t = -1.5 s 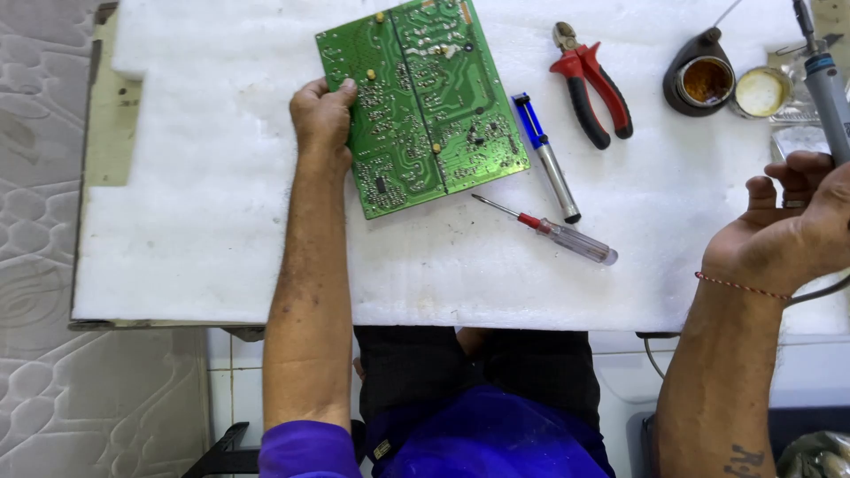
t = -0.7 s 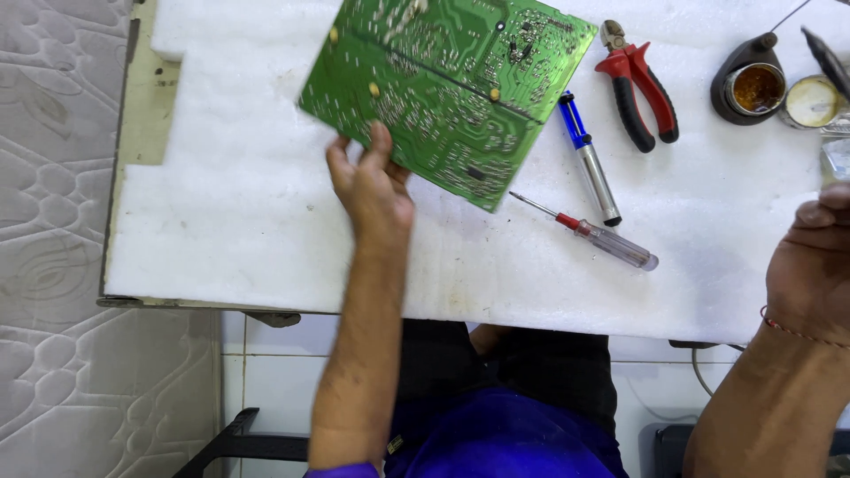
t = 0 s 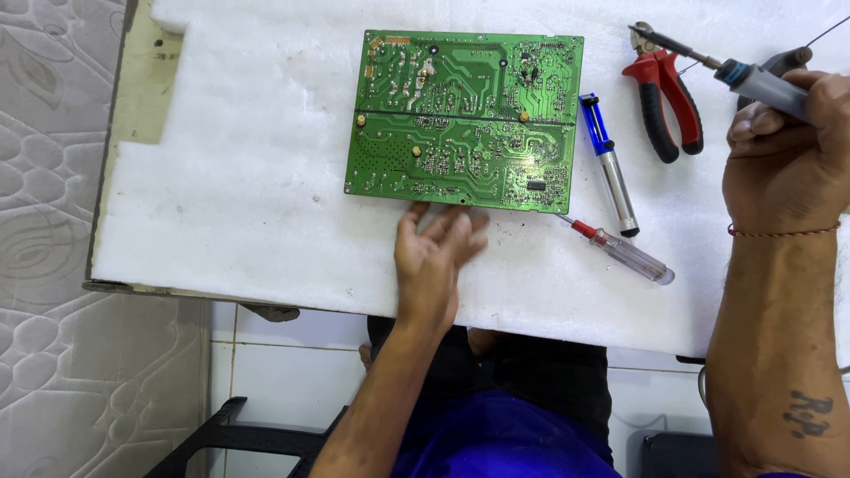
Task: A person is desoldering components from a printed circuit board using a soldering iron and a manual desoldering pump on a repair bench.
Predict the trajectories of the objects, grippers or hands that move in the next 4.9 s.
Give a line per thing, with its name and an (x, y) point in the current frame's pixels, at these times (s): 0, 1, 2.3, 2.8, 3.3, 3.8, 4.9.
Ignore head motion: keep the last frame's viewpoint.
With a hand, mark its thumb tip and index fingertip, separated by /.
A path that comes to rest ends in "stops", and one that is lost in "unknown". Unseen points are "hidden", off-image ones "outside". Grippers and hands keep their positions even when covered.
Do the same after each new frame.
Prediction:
grey soldering iron: (764, 88) (843, 81) (724, 98) (737, 93) (719, 93) (722, 138) (708, 196)
blue and silver desoldering pump: (607, 165) (629, 162) (404, 251) (452, 63) (497, 34) (499, 40) (488, 45)
left hand: (464, 219)/(435, 196) (661, 215)/(674, 195) (428, 275)/(446, 250) outside (511, 1)/outside (521, 18)/outside (473, 2)/outside
right hand: (824, 82)/(787, 84) outside (770, 76)/(752, 94) (787, 75)/(766, 88) (766, 74)/(741, 76) (729, 120)/(738, 136) (695, 183)/(702, 177)

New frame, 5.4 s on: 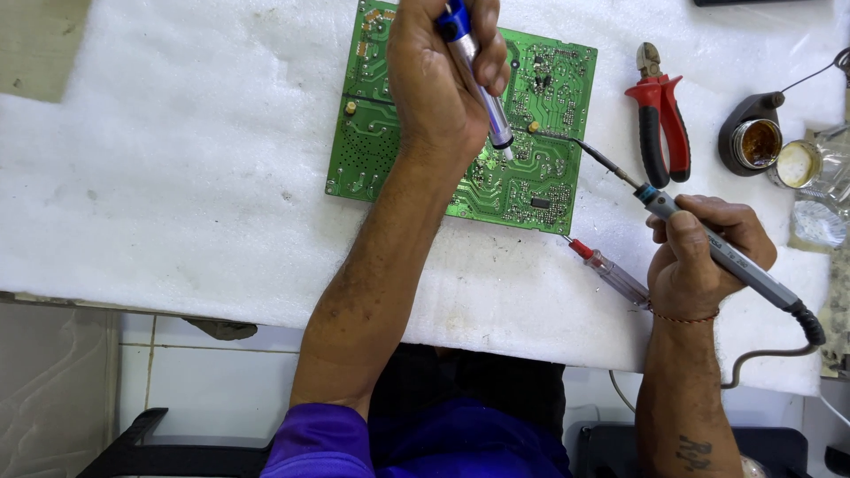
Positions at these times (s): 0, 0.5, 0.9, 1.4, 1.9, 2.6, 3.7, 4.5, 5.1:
grey soldering iron: (688, 226) (674, 221) (670, 219) (679, 221) (667, 222) stops
blue and silver desoldering pump: (475, 73) (538, 60) (531, 64) (528, 71) (531, 72) (533, 67) (551, 70) (488, 43) (518, 55)
left hand: outside/(475, 21) (551, 22)/outside (542, 23)/(527, 2) (543, 39)/(523, 22) (544, 35)/(517, 1) (551, 34)/outside (589, 52)/outside (464, 3)/(457, 2) (518, 18)/(505, 2)
right hand: (681, 214)/(688, 205) (659, 207)/(669, 200) (654, 204)/(666, 198) (665, 212)/(676, 207) (653, 208)/(663, 204) stops

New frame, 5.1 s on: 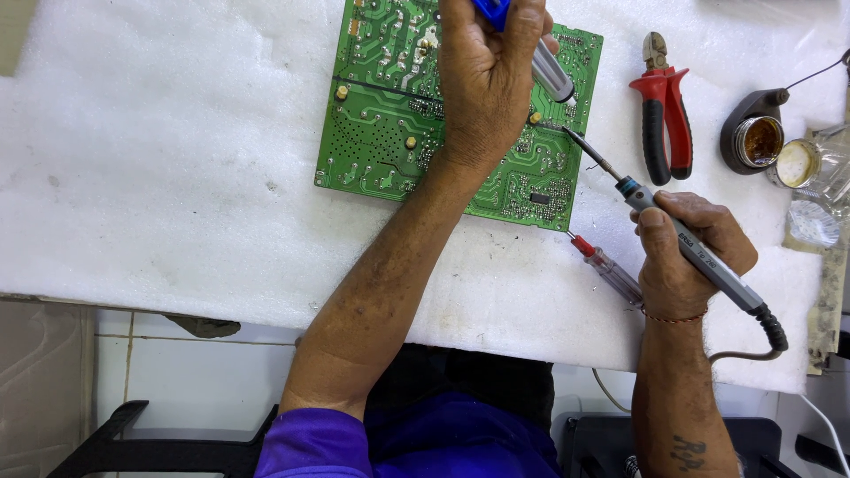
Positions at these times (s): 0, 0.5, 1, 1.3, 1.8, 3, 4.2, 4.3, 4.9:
grey soldering iron: (667, 219) (668, 220) (668, 221) (663, 225) (610, 251) (705, 184) (715, 134) stops
blue and silver desoldering pump: (526, 42) (536, 54) (538, 55) (538, 54) (539, 55) (541, 59) (546, 56) (546, 55) (491, 71)
left hand: (528, 1)/outside (551, 14)/outside (555, 12)/outside (555, 13)/outside (558, 14)/outside (558, 18)/outside (572, 21)/outside (567, 18)/outside outside/(498, 22)
right hand: (651, 211)/(664, 204) (653, 211)/(664, 206) (653, 213)/(666, 206) (647, 215)/(661, 209) (590, 230)/(605, 228) (685, 164)/(690, 168) (709, 125)/(723, 141) (708, 124)/(722, 141) (708, 129)/(716, 142)

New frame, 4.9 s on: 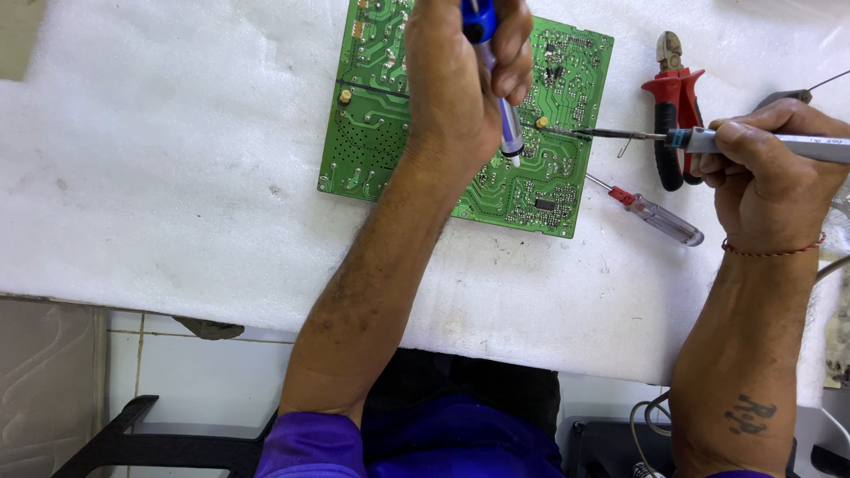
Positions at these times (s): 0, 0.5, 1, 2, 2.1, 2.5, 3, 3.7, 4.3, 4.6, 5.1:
grey soldering iron: (730, 141) (727, 144) (728, 144) (768, 143) (766, 148) (724, 160) (686, 221) (678, 226) (678, 223) (677, 224) (669, 229)
blue and silver desoldering pump: (494, 77) (555, 51) (576, 56) (581, 44) (566, 41) (522, 17) (533, 38) (545, 45) stops
left hand: outside/(502, 27) outside (611, 36)/outside (619, 50)/outside (585, 27)/outside outside (548, 3)/outside (567, 13)/outside (571, 13)/outside stops
right hand: (723, 133)/(731, 148) (725, 137)/(728, 149) (722, 136)/(731, 153) (787, 140)/(777, 157) (781, 142)/(779, 153) (719, 147)/(729, 150) (665, 206)/(685, 197) (661, 212)/(677, 207) (662, 211)/(679, 208) (659, 209)/(676, 203) (654, 213)/(669, 213)

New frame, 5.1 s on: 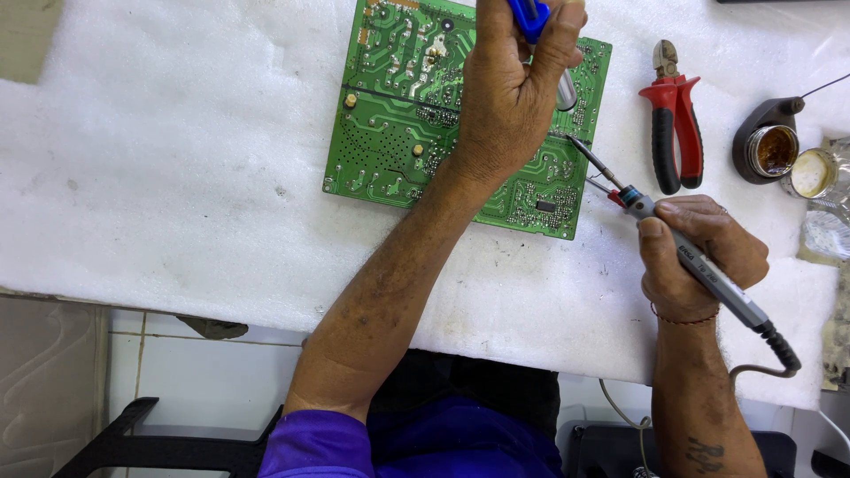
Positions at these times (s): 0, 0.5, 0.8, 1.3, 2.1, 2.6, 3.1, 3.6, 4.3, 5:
blue and silver desoldering pump: (547, 56) (548, 55) (548, 57) (551, 59) (556, 60) (511, 65) (520, 81) (559, 65) (586, 56) (524, 38)
left hand: (574, 22)/outside (575, 20)/outside (575, 23)/outside (578, 23)/outside (584, 28)/outside outside/(513, 18) outside/(537, 25) (590, 23)/outside (631, 54)/outside outside
right hand: (651, 215)/(666, 216) (649, 218)/(666, 221) (654, 215)/(667, 214) (658, 209)/(675, 215) (665, 203)/(676, 207) (668, 204)/(679, 206) (668, 208)/(680, 208) (669, 207)/(678, 205) (670, 207)/(677, 205) (661, 209)/(673, 209)

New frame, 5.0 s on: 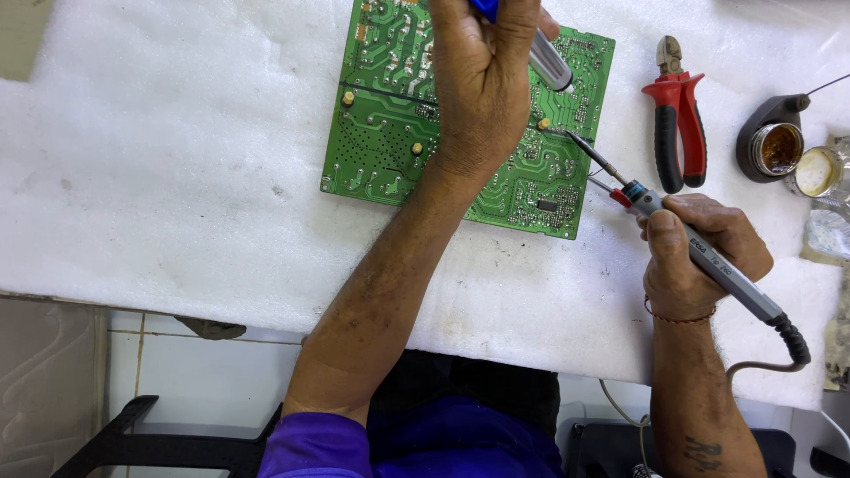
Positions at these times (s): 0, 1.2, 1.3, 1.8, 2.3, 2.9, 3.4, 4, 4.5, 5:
grey soldering iron: (675, 226) (653, 235) (637, 244) (639, 245) (664, 227) (664, 228) (658, 229) (667, 226) (674, 223) (660, 231)
blue and silver desoldering pump: (525, 37) (537, 55) (535, 54) (534, 53) (537, 56) stops
left hand: outside (561, 13)/outside (561, 12)/outside (558, 12)/outside (562, 15)/outside stops
right hand: (663, 211)/(675, 210) (638, 218)/(652, 219) (619, 226)/(631, 229) (622, 223)/(634, 230) (648, 212)/(664, 217) (647, 212)/(666, 215) (638, 214)/(653, 214) (654, 211)/(668, 210) (659, 207)/(674, 209) (644, 216)/(662, 215)

